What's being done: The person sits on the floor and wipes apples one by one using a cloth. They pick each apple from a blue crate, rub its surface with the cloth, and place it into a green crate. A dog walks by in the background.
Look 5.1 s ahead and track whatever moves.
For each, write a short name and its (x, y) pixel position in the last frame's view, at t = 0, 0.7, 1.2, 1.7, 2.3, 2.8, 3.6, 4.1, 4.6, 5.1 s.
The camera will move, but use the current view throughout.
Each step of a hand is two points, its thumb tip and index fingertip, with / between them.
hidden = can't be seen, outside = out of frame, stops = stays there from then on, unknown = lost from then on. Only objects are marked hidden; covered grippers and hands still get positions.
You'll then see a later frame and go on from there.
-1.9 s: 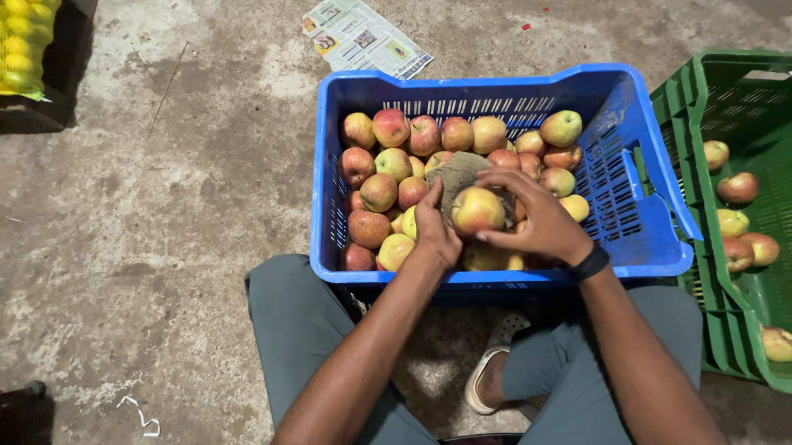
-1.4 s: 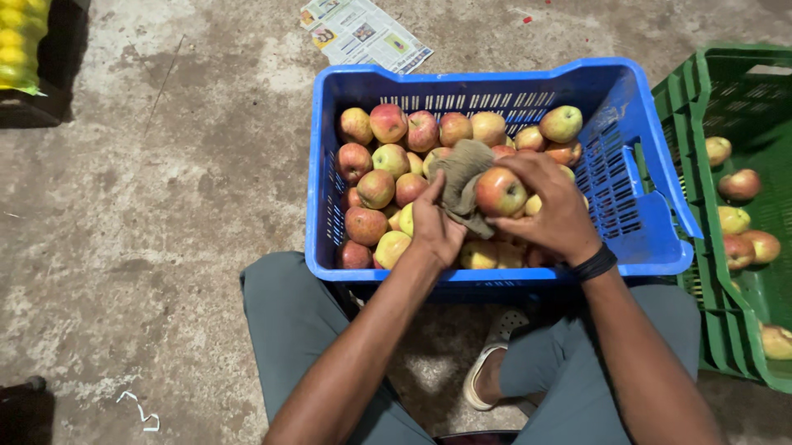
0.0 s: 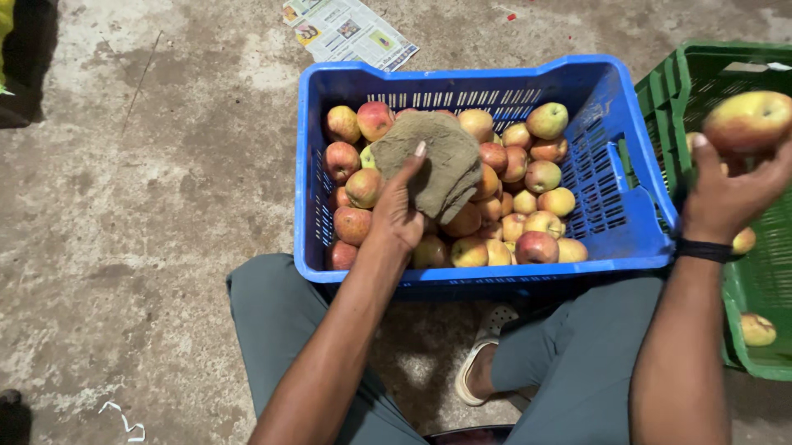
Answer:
grey-brown cloth: (432, 161) (383, 153) (420, 166) (455, 185) (444, 185) (447, 171) (456, 193) (459, 184) (453, 194) (449, 194)
red apple with green sticker: (537, 248) (537, 248) (530, 247) (535, 249) (514, 179) (486, 188) (480, 206) (478, 220) stops
left hand: (420, 152)/(425, 142) (361, 137)/(374, 132) (400, 148)/(411, 145) (435, 164)/(451, 162) (427, 169)/(449, 164) (440, 170)/(461, 166) (443, 178)/(469, 175) (441, 180)/(466, 178) stops
right hand: (697, 143)/(778, 118) (708, 176)/(711, 170) (527, 252)/(517, 220) (537, 247)/(520, 234) (498, 210)/(509, 156) (474, 214)/(483, 162) (483, 220)/(480, 174) (469, 227)/(465, 192) (473, 243)/(467, 188) (469, 236)/(464, 186)

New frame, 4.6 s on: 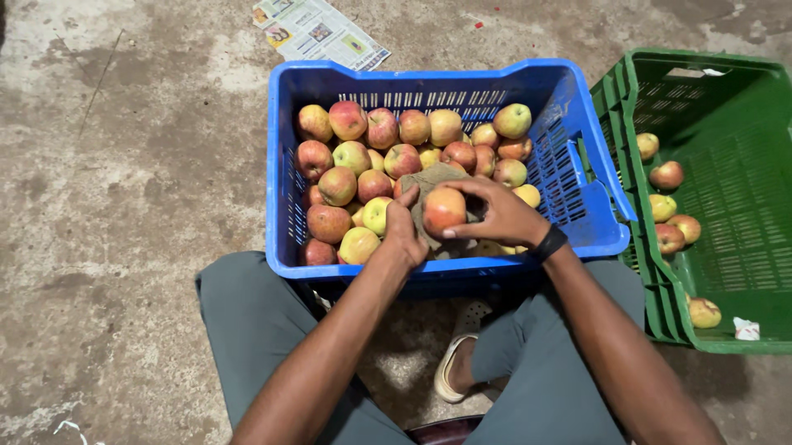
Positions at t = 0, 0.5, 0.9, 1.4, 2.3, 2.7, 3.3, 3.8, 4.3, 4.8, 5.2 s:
grey-brown cloth: (428, 193) (425, 193) (426, 207) (430, 204) (422, 190) (423, 196) (437, 207) (435, 207) (436, 213) (436, 203) (436, 209)
red apple with green sticker: (444, 211) (447, 209) (448, 194) (457, 191) (452, 207) (455, 200) (468, 194) (466, 187) (473, 188) (472, 194) (475, 186)
left hand: (417, 184)/(443, 180) (413, 183)/(440, 180) (411, 182)/(436, 174) (413, 183)/(437, 177) (406, 182)/(426, 173) (412, 184)/(434, 176) (428, 183)/(448, 182) (427, 180)/(441, 180) stops
right hand: (448, 237)/(442, 185) (444, 231)/(439, 183) (442, 222)/(448, 165) (451, 207)/(457, 160) (446, 229)/(451, 173) (442, 231)/(449, 178) (448, 211)/(459, 159) (448, 214)/(466, 158) (456, 219)/(467, 163) (459, 224)/(468, 167) (455, 217)/(469, 164)

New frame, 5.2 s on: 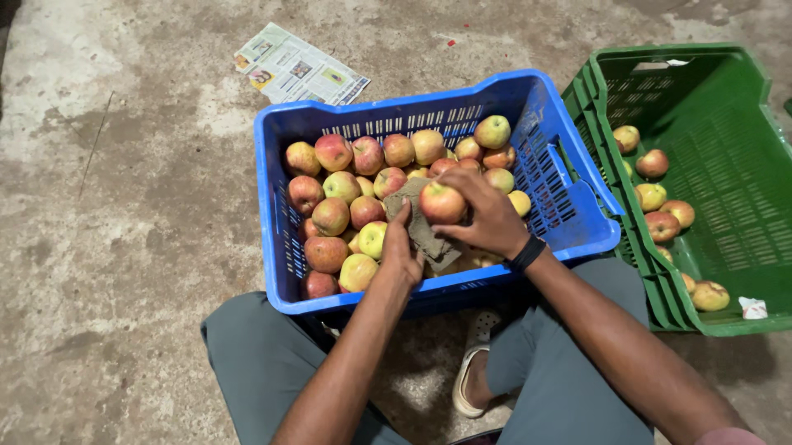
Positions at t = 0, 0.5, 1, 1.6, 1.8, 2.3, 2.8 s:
grey-brown cloth: (420, 225) (413, 225) (415, 224) (409, 193) stops
red apple with green sticker: (443, 203) (433, 209) (433, 200) (441, 190) (432, 202) (453, 177) (449, 187)
left hand: (407, 201)/(422, 200) (399, 201)/(422, 197) (397, 200)/(419, 194) (394, 190)/(413, 178) (390, 192)/(410, 179) (390, 191)/(405, 179) (388, 193)/(404, 183)
right hand: (435, 231)/(441, 179) (431, 238)/(434, 180) (437, 228)/(435, 178) (433, 217)/(449, 163) (440, 224)/(447, 163) (439, 200)/(466, 160) (439, 207)/(447, 166)

